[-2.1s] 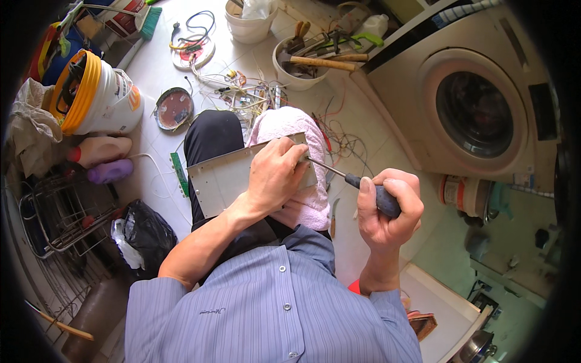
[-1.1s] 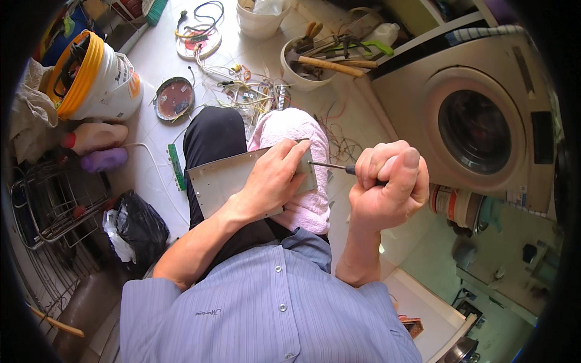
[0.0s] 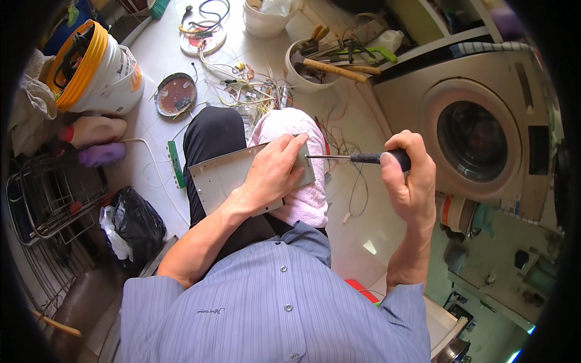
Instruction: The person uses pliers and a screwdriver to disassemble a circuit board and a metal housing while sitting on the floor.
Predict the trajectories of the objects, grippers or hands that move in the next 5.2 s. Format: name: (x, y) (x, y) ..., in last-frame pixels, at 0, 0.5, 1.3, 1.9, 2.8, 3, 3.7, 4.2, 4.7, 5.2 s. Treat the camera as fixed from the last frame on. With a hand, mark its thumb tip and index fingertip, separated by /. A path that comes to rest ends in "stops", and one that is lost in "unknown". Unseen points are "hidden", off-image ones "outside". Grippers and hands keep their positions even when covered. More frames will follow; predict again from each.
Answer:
black-handled screwdriver: (360, 158) (358, 152) (341, 154) (356, 151) (353, 150) (354, 152) (352, 153) (353, 156) (353, 157) (341, 159)
right hand: (382, 153)/(391, 149) (371, 139)/(383, 141) (401, 152)/(371, 170) (382, 147)/(387, 146) (363, 142)/(385, 131) (368, 137)/(391, 140) (373, 148)/(385, 140) (376, 159)/(385, 147) (372, 150)/(386, 149) (378, 142)/(365, 142)

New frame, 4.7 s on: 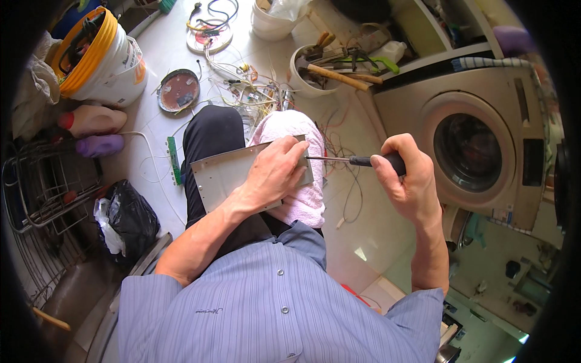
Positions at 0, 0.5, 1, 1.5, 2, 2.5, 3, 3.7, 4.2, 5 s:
black-handled screwdriver: (358, 161) (349, 161) (346, 155) (348, 155) (355, 155) (362, 160) (359, 168) (363, 164) (361, 159) (351, 160)
left hand: (300, 170)/(308, 145) (300, 169)/(308, 145) (300, 169)/(308, 144) (300, 169)/(308, 144) (300, 169)/(309, 145) (304, 167)/(311, 144) (302, 166)/(310, 141) (302, 165)/(309, 143) (302, 164)/(310, 143) (321, 160)/(332, 140)
right hand: (376, 155)/(389, 155) (385, 147)/(371, 147) (359, 134)/(375, 135) (363, 135)/(377, 144) (372, 137)/(379, 128) (385, 147)/(391, 148) (382, 166)/(391, 159) (383, 162)/(392, 149) (376, 146)/(388, 137) (381, 155)/(363, 158)

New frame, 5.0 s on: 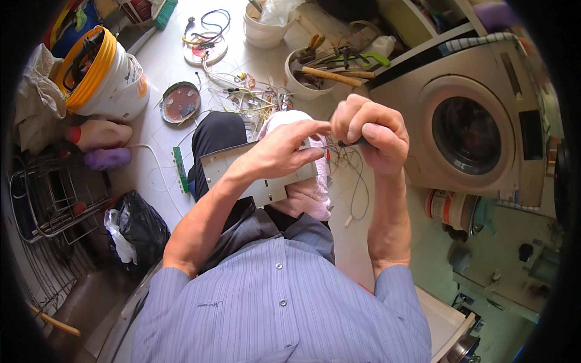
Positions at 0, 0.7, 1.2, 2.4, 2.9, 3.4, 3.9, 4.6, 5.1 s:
black-handled screwdriver: (343, 143) (356, 135) (351, 137) (349, 140) (349, 145) (355, 143) (358, 142) (360, 140) (362, 146)
left hand: (319, 153)/(328, 132) (340, 148)/(344, 141) (334, 150)/(337, 142) (334, 153)/(333, 142) (330, 153)/(332, 145) (329, 153)/(331, 145) (327, 154)/(327, 145) (327, 153)/(328, 147) (323, 153)/(325, 147)
right hand: (370, 135)/(355, 141) (338, 122)/(372, 127) (345, 135)/(362, 124) (360, 132)/(367, 122) (361, 139)/(369, 128) (369, 140)/(372, 120) (378, 142)/(378, 123) (377, 123)/(384, 115) (379, 142)/(383, 125)

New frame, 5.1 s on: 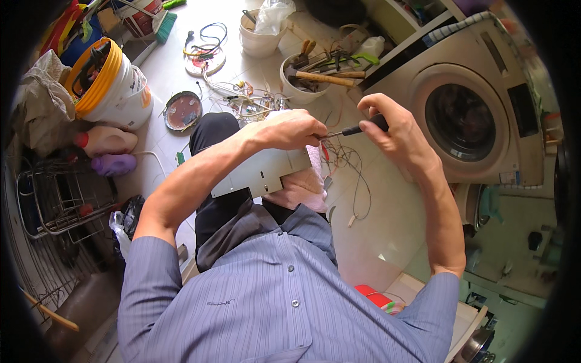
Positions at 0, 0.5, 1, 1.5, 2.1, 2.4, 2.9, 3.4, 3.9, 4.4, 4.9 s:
black-handled screwdriver: (350, 131) (351, 129) (344, 127) (342, 123) (345, 128) (356, 127) (376, 136) (286, 149) (246, 163) (247, 165) (246, 169)
flat grey metal housing: (258, 166) (258, 166) (258, 166) (258, 166) (258, 166) (263, 163) (263, 159) (248, 158) (240, 159) (247, 157) (248, 157)
left hand: (315, 143)/(317, 137) (316, 142)/(315, 137) (314, 143)/(312, 135) (319, 142)/(322, 135) (322, 141)/(323, 134) (308, 136)/(311, 126) (261, 143)/(252, 141) (236, 116)/(241, 116) (217, 176)/(226, 141) (237, 173)/(232, 146) (242, 167)/(232, 148)
right hand: (364, 122)/(366, 106) (365, 113)/(373, 107) (355, 115)/(368, 107) (354, 113)/(355, 101) (359, 127)/(360, 108) (368, 116)/(375, 102) (398, 125)/(403, 117) (307, 144)/(321, 118) (261, 165)/(267, 138) (261, 171)/(268, 146) (262, 178)/(268, 156)

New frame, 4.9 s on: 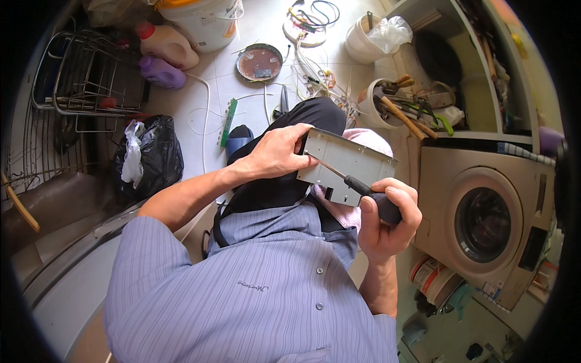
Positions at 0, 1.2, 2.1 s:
black-handled screwdriver: (354, 183) (342, 167) (347, 188)
flat grey metal housing: (346, 166) (337, 168) (326, 172)
left hand: (314, 161)/(312, 136) (305, 165)/(316, 132) (310, 142)/(313, 138)
right hand: (358, 198)/(390, 190) (347, 161)/(370, 162) (342, 194)/(319, 164)

